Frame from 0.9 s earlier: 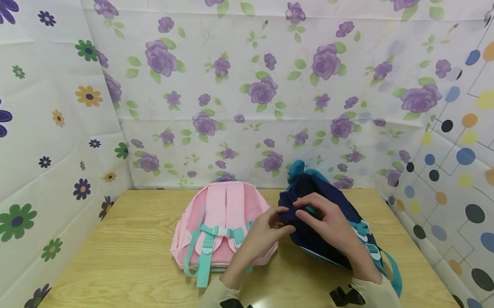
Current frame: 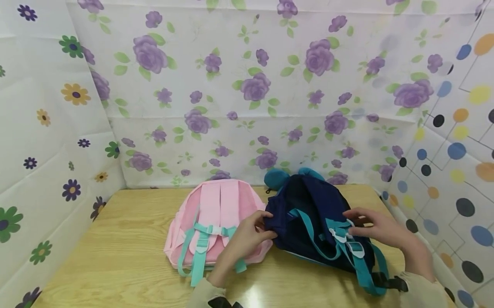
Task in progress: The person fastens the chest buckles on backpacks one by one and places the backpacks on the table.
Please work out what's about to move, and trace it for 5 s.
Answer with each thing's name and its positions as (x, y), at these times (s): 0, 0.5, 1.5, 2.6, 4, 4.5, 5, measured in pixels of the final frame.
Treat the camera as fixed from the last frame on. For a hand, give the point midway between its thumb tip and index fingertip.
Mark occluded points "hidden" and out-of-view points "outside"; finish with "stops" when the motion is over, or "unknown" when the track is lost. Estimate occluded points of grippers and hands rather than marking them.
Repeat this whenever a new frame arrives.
left hand: (272, 223) (274, 228) (278, 240) (329, 218) (346, 226) (338, 223) (320, 224)
right hand: (340, 219) (339, 225) (343, 223) (343, 227) (343, 228) (341, 228) (338, 231)

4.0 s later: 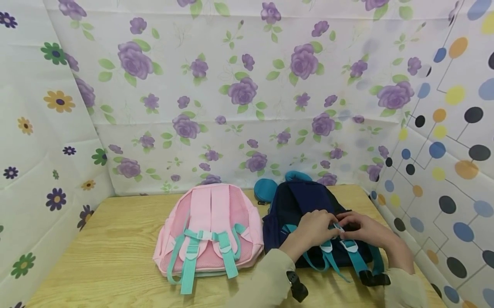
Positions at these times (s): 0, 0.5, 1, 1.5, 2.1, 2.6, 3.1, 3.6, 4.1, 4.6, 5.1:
left hand: (335, 226) (327, 224) (310, 226) (305, 227) (300, 227) (299, 226) (299, 225) (299, 223) (300, 226) (303, 228) (305, 225)
right hand: (333, 228) (330, 229) (328, 231) (327, 228) (318, 232) (319, 226) (314, 223) (311, 223) stops

